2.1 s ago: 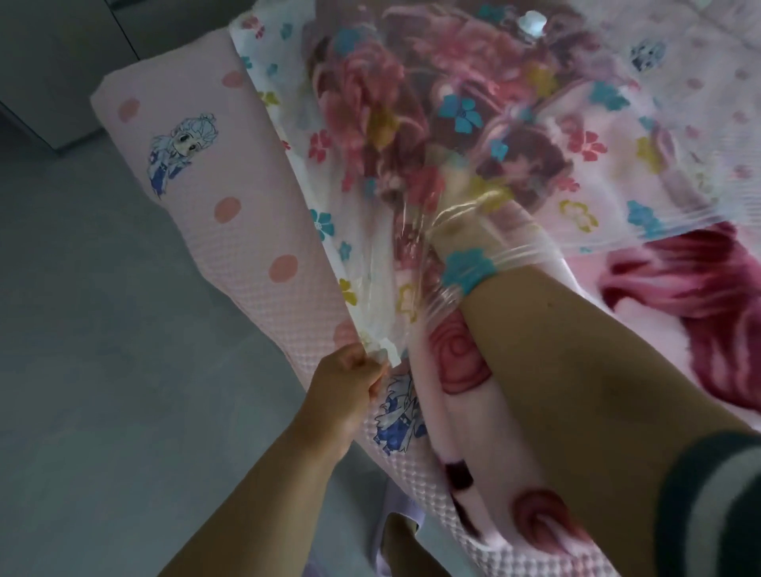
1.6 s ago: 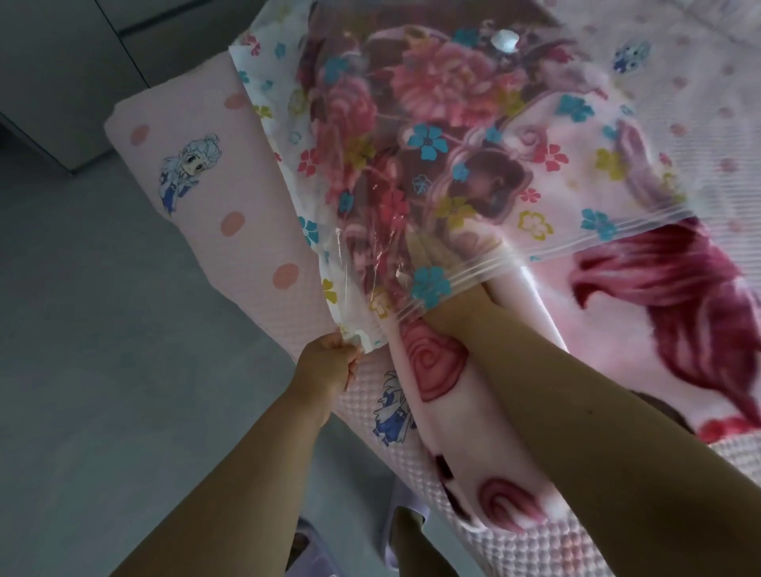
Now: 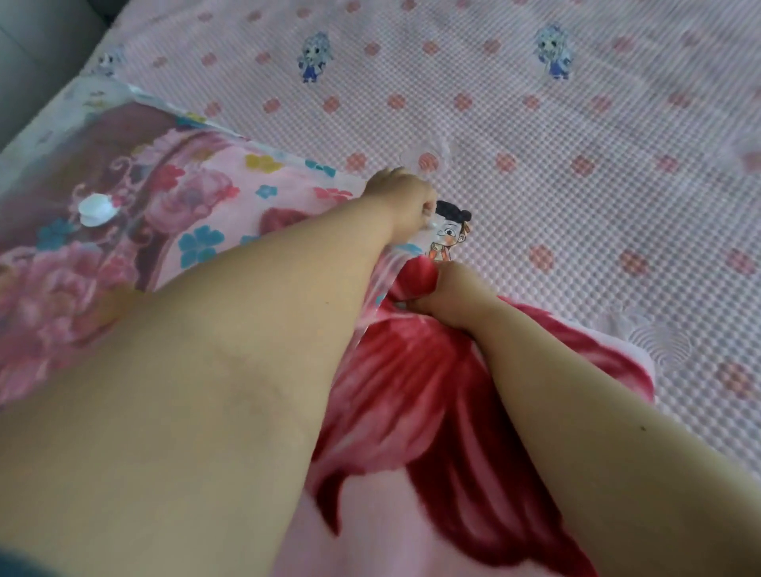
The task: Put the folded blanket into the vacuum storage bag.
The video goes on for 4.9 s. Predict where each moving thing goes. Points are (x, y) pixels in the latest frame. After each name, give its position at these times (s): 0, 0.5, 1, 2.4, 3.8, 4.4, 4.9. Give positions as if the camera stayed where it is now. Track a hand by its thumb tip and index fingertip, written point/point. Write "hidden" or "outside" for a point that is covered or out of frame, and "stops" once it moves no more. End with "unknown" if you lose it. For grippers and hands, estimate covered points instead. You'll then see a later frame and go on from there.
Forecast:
pink floral folded blanket: (238, 369) (217, 366) (197, 363) (135, 499) (54, 490) (105, 400) (112, 337)
clear flower-print vacuum storage bag: (137, 262) (105, 277) (63, 296) (27, 422) outside outside (62, 310)

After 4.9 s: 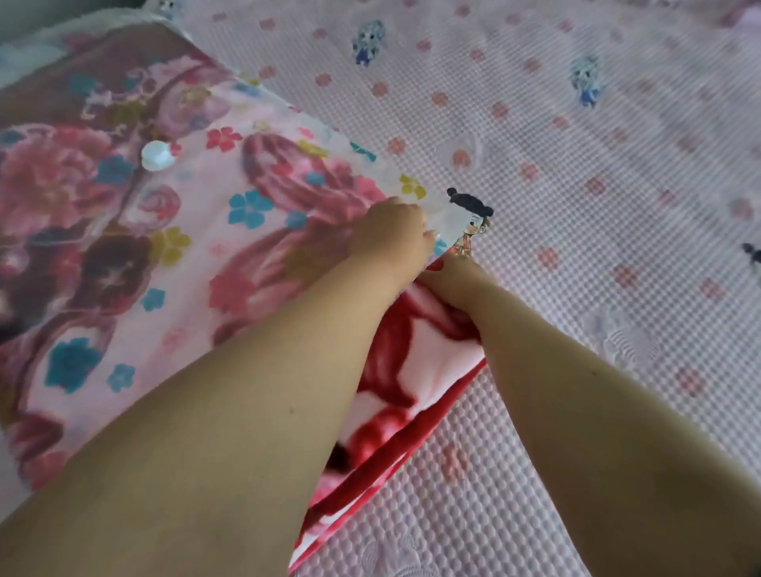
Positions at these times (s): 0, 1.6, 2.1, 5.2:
pink floral folded blanket: (178, 256) (164, 241) (148, 269) hidden
clear flower-print vacuum storage bag: (155, 220) (160, 222) (108, 265) (111, 278)
left hand: (428, 226)/(417, 221) (424, 195)/(437, 197) (334, 269)/(341, 273) (368, 373)/(373, 365)
right hand: (407, 270)/(421, 276) (409, 269)/(435, 259) (324, 357)/(342, 376) unknown

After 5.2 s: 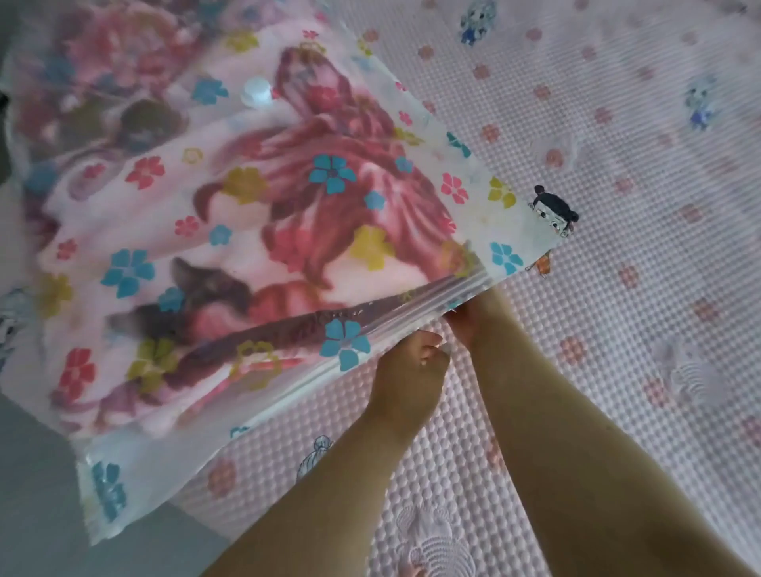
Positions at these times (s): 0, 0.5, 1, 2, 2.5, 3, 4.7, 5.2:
pink floral folded blanket: hidden hidden (228, 179) (252, 204) (317, 233) (484, 216) outside (724, 277)
clear flower-print vacuum storage bag: (232, 202) (221, 194) (231, 196) (251, 215) (305, 234) (438, 218) (673, 272) (669, 281)
left hand: (447, 345)/(449, 339) (430, 295)/(449, 321) (435, 318)/(442, 326) (375, 342)/(372, 339) (491, 368)/(476, 354) (738, 307)/(735, 320) outside outside

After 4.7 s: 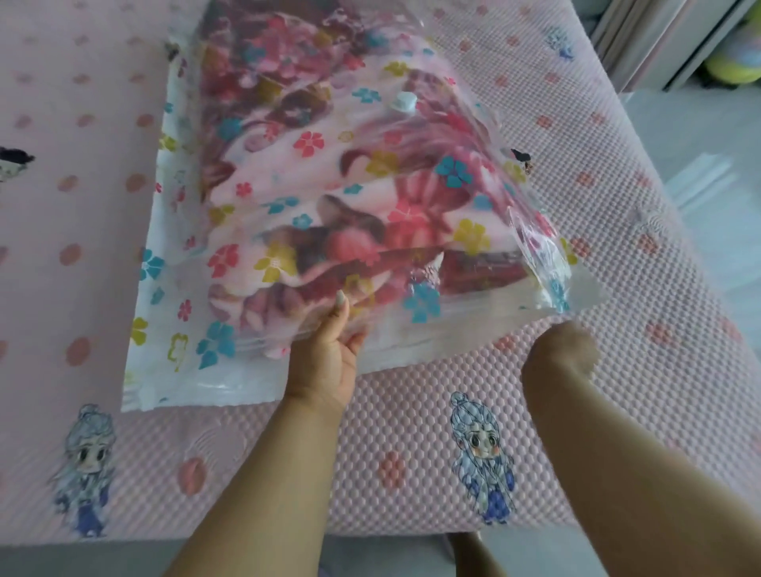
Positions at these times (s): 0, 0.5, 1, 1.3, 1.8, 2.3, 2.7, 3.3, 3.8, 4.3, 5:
pink floral folded blanket: (351, 149) (339, 149) (329, 149) (324, 151) (319, 151) (303, 213) stops
clear flower-print vacuum storage bag: (351, 167) (337, 171) (335, 167) (331, 168) (327, 167) (320, 161) (320, 161) (326, 187) (323, 188) (319, 186) (307, 212)
left hand: (343, 294)/(350, 290) (318, 309)/(339, 327) (295, 349)/(294, 318) (256, 299)/(248, 286) (209, 321)/(236, 324) (241, 348)/(266, 403) (277, 132)/(274, 147) (315, 244)/(299, 210) (298, 276)/(283, 243) (254, 287)/(238, 252) (129, 376)/(136, 401)

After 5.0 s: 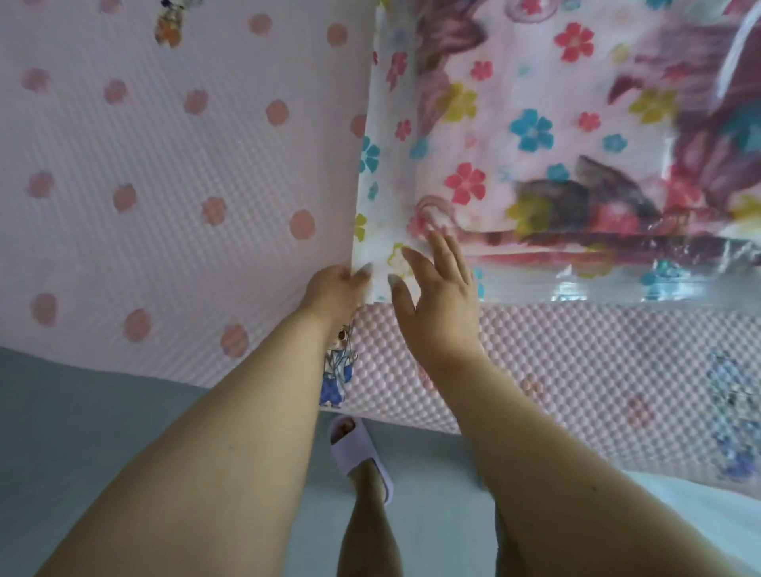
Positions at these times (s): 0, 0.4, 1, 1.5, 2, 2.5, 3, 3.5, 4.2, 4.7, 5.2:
clear flower-print vacuum storage bag: (594, 101) (590, 104) (584, 116) (582, 124) (583, 122) (589, 116) (591, 118) (595, 122) (587, 133) (584, 143) (582, 136)
left hand: (370, 261)/(368, 288) (360, 271)/(366, 296) (354, 279)/(364, 298) (353, 280)/(361, 298) (349, 282)/(348, 310) (385, 287)/(388, 298) (368, 282)/(370, 297) (451, 270)/(457, 283) (440, 272)/(439, 288) (442, 278)/(438, 295) (429, 275)/(420, 296)
right hand: (395, 274)/(404, 252) (361, 292)/(360, 320) (351, 284)/(353, 298) (366, 285)/(374, 294) (397, 286)/(403, 295) (391, 286)/(392, 296) (442, 276)/(448, 287) (450, 271)/(445, 292) (460, 273)/(454, 298) (448, 277)/(448, 288) (502, 274)/(507, 291)

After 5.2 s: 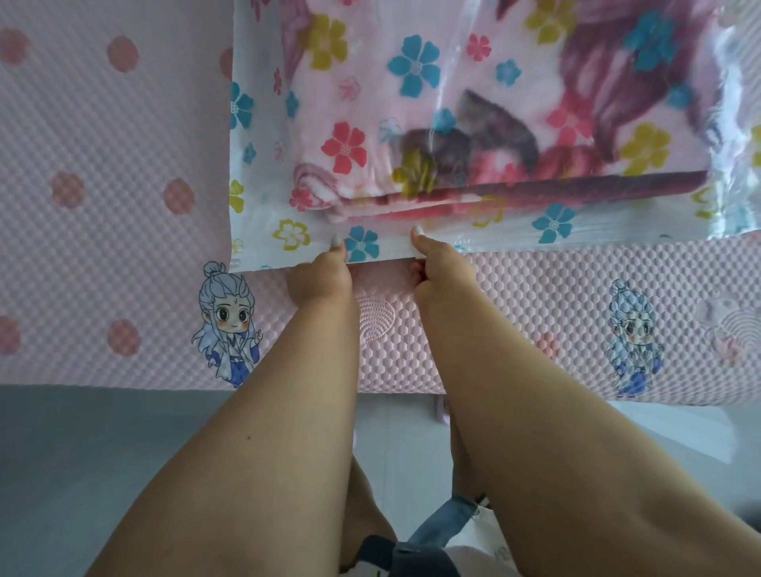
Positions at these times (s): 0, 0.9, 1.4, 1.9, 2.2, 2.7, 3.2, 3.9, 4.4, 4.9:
clear flower-print vacuum storage bag: (487, 59) (496, 58) (494, 43) (501, 20) (512, 21) (505, 30) (503, 18) (525, 26) (526, 47) (528, 49)
left hand: (334, 238)/(333, 260) (428, 216)/(424, 245) (409, 219)/(398, 257) (409, 222)/(391, 245) (475, 219)/(473, 236) (558, 225)/(534, 239) (525, 231)/(522, 250) (621, 228)/(620, 246) (621, 238)/(633, 254) (633, 236)/(640, 252)
right hand: (407, 230)/(414, 248) (445, 223)/(449, 239) (512, 227)/(518, 237) (559, 221)/(566, 235) (556, 220)/(550, 243) (550, 215)/(549, 245) (594, 227)/(607, 237) (632, 253)/(646, 257) (635, 249)/(641, 263) (652, 231)/(655, 257)

